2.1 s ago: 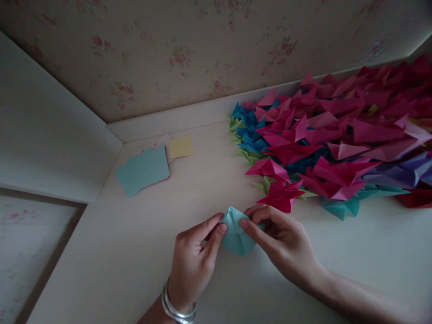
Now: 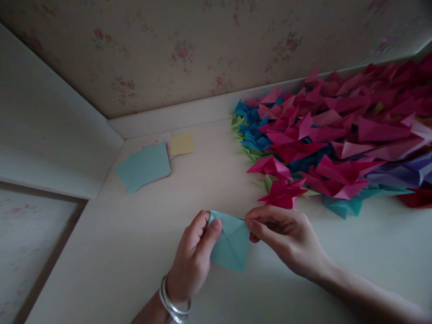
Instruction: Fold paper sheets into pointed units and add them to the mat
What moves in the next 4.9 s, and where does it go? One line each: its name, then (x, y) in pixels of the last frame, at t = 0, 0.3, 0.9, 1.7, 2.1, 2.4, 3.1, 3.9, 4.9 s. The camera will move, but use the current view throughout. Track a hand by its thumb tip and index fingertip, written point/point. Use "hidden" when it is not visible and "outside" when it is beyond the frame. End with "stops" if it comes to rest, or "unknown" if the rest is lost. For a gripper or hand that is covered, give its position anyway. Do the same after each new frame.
light blue folded paper: (230, 241) (232, 243) (233, 247) (237, 261) (238, 263) (241, 259) (235, 263) (224, 235) (238, 251)
left hand: (220, 220)/(217, 236) (221, 221)/(218, 239) (221, 220)/(220, 238) (227, 224)/(227, 244) (230, 225)/(231, 242) (236, 231)/(239, 245) (230, 225)/(227, 243) (215, 221)/(231, 215) (225, 248)/(230, 244)
right hand: (246, 221)/(243, 227) (239, 225)/(233, 224) (240, 228)/(234, 234) (228, 248)/(231, 250) (228, 264)/(226, 241) (225, 269)/(220, 231) (237, 249)/(217, 233) (245, 228)/(236, 229) (254, 232)/(250, 236)

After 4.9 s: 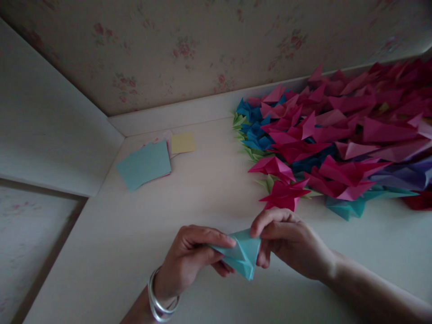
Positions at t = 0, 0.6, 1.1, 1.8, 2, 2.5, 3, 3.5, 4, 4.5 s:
light blue folded paper: (240, 251) (241, 241) (235, 215) (230, 238) (228, 242) (227, 247) (235, 220) (240, 209) (237, 215) (243, 247)
left hand: (227, 248)/(232, 244) (224, 247)/(231, 241) (228, 224)/(231, 209) (227, 223)/(229, 238) (224, 222)/(223, 239) (222, 221)/(226, 235) (226, 223)/(231, 238) (224, 222)/(225, 246) (219, 221)/(224, 248) (236, 238)/(235, 252)
right hand: (257, 232)/(253, 236) (253, 231)/(253, 229) (241, 223)/(236, 197) (235, 237)/(229, 238) (234, 243)/(225, 243) (232, 249)/(228, 254) (240, 224)/(233, 220) (248, 209)/(244, 206) (244, 215)/(240, 214) (238, 225)/(238, 235)

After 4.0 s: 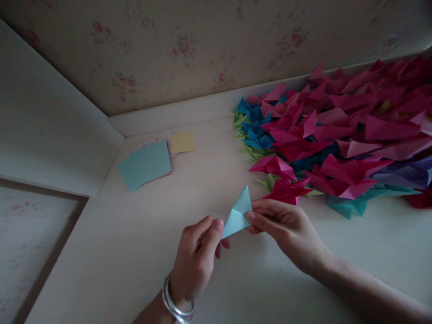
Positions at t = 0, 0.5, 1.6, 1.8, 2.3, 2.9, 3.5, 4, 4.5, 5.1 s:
light blue folded paper: (238, 214) (244, 247) (236, 233) (238, 224) (237, 229) (233, 233) (228, 223) (225, 229) (229, 227) (212, 237)
left hand: (220, 220)/(225, 248) (237, 237)/(236, 251) (229, 219)/(238, 217) (236, 227)/(246, 221) (234, 226)/(248, 225) (230, 227)/(240, 218) (228, 228)/(237, 209) (219, 233)/(234, 216) (227, 232)/(235, 209) (222, 240)/(228, 224)
right hand: (245, 215)/(241, 213) (239, 225)/(239, 234) (245, 217)/(242, 220) (245, 214)/(243, 215) (243, 224)/(237, 218) (240, 225)/(237, 225) (236, 240)/(231, 220) (239, 241)/(222, 227) (243, 231)/(230, 221) (240, 257)/(227, 251)

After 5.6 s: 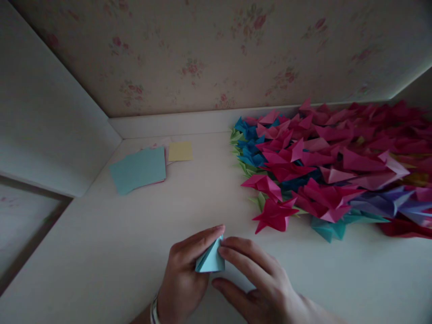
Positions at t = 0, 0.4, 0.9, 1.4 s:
light blue folded paper: (212, 257) (223, 252) (217, 263) (228, 234)
left hand: (211, 254)/(228, 232) (229, 267)/(229, 227) (217, 234)/(219, 229) (217, 243)/(223, 232)
right hand: (222, 276)/(218, 253) (242, 250)/(227, 245) (237, 260)/(216, 256) (239, 237)/(230, 228)

